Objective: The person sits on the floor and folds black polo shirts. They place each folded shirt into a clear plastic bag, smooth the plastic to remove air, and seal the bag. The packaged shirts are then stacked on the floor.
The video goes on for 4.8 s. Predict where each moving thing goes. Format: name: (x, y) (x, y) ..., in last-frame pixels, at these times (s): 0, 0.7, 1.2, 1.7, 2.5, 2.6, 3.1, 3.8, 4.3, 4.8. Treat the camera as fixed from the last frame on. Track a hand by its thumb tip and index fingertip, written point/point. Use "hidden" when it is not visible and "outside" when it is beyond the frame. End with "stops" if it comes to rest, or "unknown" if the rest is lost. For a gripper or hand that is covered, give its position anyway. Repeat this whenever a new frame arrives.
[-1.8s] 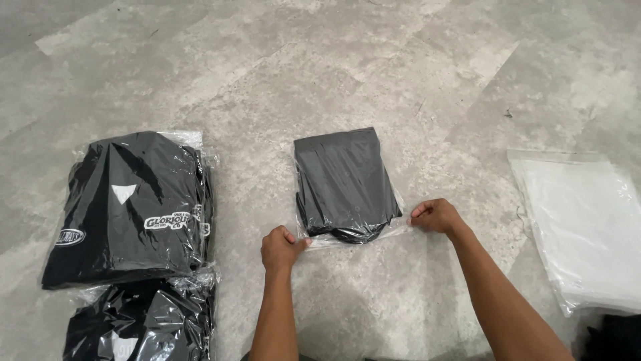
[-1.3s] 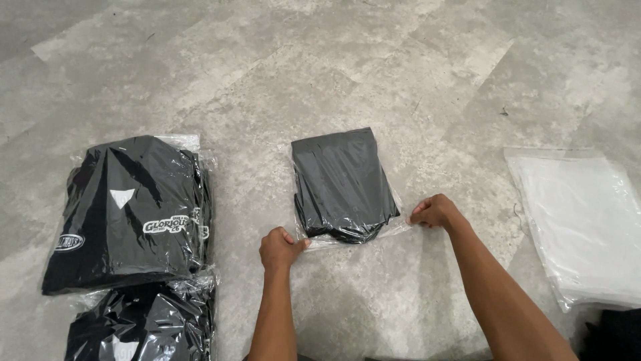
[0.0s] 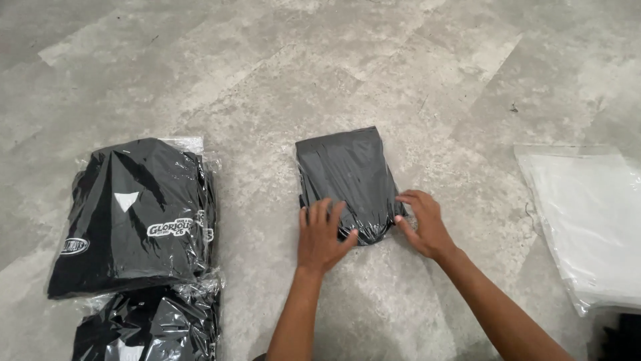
black polo shirt packaged in plastic: (347, 187) (345, 184) (365, 224) (383, 260) (383, 256) (384, 256) (381, 281) (392, 258) (383, 274) (384, 275)
left hand: (354, 232)/(342, 204) (365, 236)/(364, 206) (384, 284)/(382, 246) (406, 322)/(403, 285) (412, 330)/(412, 331) (409, 329)/(410, 328) (401, 311)/(400, 311) (369, 268)/(370, 247) (310, 254)/(307, 236) (347, 260)/(325, 257)
right hand: (396, 217)/(393, 199) (366, 235)/(357, 198) (379, 282)/(374, 240) (403, 284)/(398, 255) (387, 206)/(379, 191) (383, 211)/(379, 192) (403, 295)/(392, 285) (421, 334)/(407, 301) (384, 331)/(385, 304) (419, 262)/(429, 261)

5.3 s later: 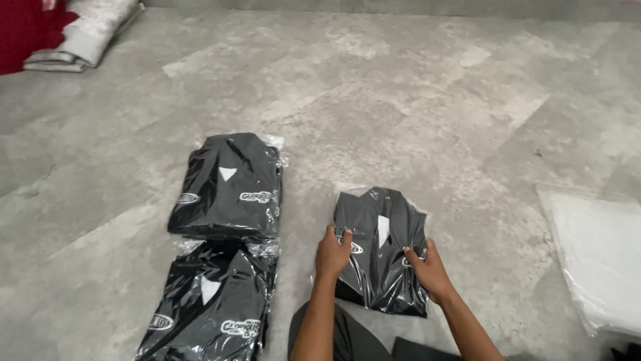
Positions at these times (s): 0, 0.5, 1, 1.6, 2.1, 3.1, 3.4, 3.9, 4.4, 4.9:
black polo shirt packaged in plastic: (381, 251) (227, 252) (198, 328) (201, 317) (205, 312) (208, 311) (212, 312) (261, 264) stops
left hand: (348, 231)/(335, 228) (188, 242)/(188, 241) (152, 315)/(161, 317) (197, 292)/(193, 262) (210, 293)/(205, 263) (216, 290)/(214, 262) (225, 275)/(221, 261) (407, 254)/(411, 238) outside outside
right hand: (408, 247)/(426, 235) (265, 241)/(281, 224) (232, 315)/(265, 295) (199, 330)/(209, 285) (208, 317)/(216, 273) (214, 308)/(225, 273) (266, 274)/(263, 253) (455, 285)/(449, 262) outside outside

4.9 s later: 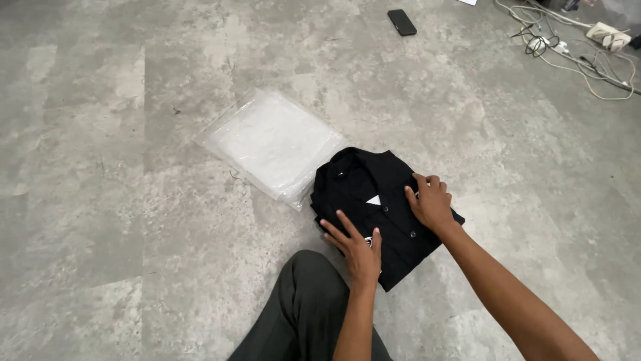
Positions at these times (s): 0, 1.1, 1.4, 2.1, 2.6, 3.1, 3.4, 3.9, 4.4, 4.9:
folded black polo shirt: (386, 214) (388, 216) (387, 217) (387, 215) (386, 214) (296, 214) (181, 253) (143, 295) (144, 296) (163, 283)
left hand: (375, 232)/(339, 213) (369, 238)/(341, 239) (368, 239)/(342, 238) (359, 237)/(342, 207) (357, 236)/(340, 211) (264, 240)/(242, 213) (142, 292)/(116, 269) (124, 324)/(93, 315) (134, 317)/(106, 308) (151, 292)/(127, 279)
right hand: (408, 188)/(415, 177) (410, 194)/(429, 192) (408, 195)/(438, 194) (410, 199)/(406, 168) (416, 200)/(404, 182) (324, 190)/(312, 168) (210, 228)/(193, 207) (163, 285)/(158, 250) (162, 292)/(146, 265) (243, 207)/(240, 187)

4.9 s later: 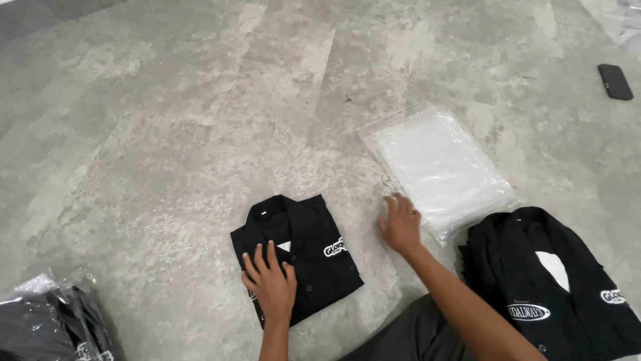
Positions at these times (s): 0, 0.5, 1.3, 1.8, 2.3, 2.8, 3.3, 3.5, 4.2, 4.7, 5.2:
folded black polo shirt: (295, 261) (294, 263) (294, 263) (294, 263) (294, 263) (294, 263) (297, 257) (294, 260) (297, 229) (303, 250) (335, 258)
clear plastic bag: (439, 168) (442, 168) (320, 277) (296, 292) (281, 291) (228, 324) (215, 330) stops
left hand: (283, 264)/(270, 244) (401, 238)/(394, 223) (256, 267)/(241, 255) (226, 284)/(211, 270) (285, 292)/(280, 272) (258, 298)/(243, 280) (272, 292)/(251, 279) (273, 290)/(253, 278) (269, 290)/(239, 268) (270, 294)/(247, 273) (264, 299)/(246, 276)
right hand: (381, 218)/(385, 198) (413, 209)/(413, 205) (377, 236)/(383, 216) (341, 264)/(348, 251) (327, 277)/(337, 267) (274, 293)/(277, 297) (315, 223)/(332, 206) (303, 216)/(323, 210) (309, 205)/(317, 195) (344, 242)/(336, 249) (382, 223)/(373, 230)

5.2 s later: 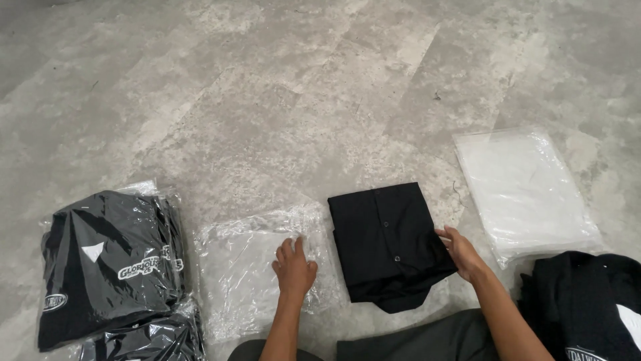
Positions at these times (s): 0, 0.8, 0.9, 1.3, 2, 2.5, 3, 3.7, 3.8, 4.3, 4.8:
folded black polo shirt: (389, 246) (392, 249) (397, 251) (394, 254) (398, 261) (391, 254) (391, 252) (399, 254) (397, 256) (371, 265) (363, 272)
clear plastic bag: (265, 271) (265, 274) (265, 274) (265, 274) (265, 274) (265, 274) (265, 274) (279, 233) (277, 233) (268, 228) (286, 221)
left hand: (310, 263)/(300, 238) (367, 269)/(341, 250) (368, 264)/(336, 251) (372, 259)/(351, 261) (372, 265)/(349, 252) (396, 256)/(384, 261) (343, 261)/(333, 250) (315, 265)/(309, 261) (311, 261)/(309, 259) (300, 249)/(301, 243) (313, 255)/(313, 244)
right hand: (447, 226)/(432, 231) (415, 247)/(418, 235) (420, 249)/(423, 235) (421, 252)/(429, 230) (424, 259)/(432, 233) (374, 300)/(399, 233) (394, 274)/(411, 230) (397, 272)/(416, 233) (397, 273)/(415, 232) (384, 293)/(390, 244) (373, 296)/(378, 264)

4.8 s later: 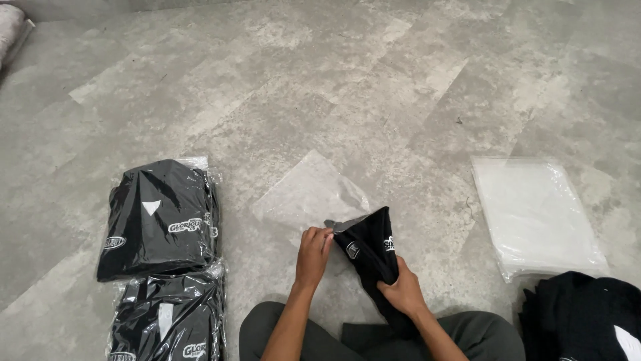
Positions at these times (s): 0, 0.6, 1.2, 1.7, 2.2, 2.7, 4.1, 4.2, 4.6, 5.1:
folded black polo shirt: (375, 259) (363, 254) (360, 234) (358, 229) (356, 233) (351, 222) (343, 214) (343, 212) (349, 215) (349, 217)
clear plastic bag: (312, 204) (314, 204) (329, 199) (346, 202) (348, 209) (350, 216) (345, 221) (344, 219) (350, 221) (350, 221)
left hand: (332, 238)/(333, 229) (341, 244)/(344, 235) (349, 250)/(353, 245) (347, 251)/(351, 242) (355, 266)/(330, 260) (347, 278)/(340, 264) (333, 287)/(316, 273) (333, 287)/(315, 274) (329, 287)/(313, 273) (346, 274)/(330, 252)
right hand: (381, 283)/(389, 257) (370, 274)/(375, 246) (368, 261)/(375, 236) (362, 254)/(371, 239) (360, 268)/(380, 229) (356, 249)/(373, 228) (317, 247)/(331, 207) (315, 243)/(330, 206) (319, 240)/(338, 205) (389, 273)/(388, 261)

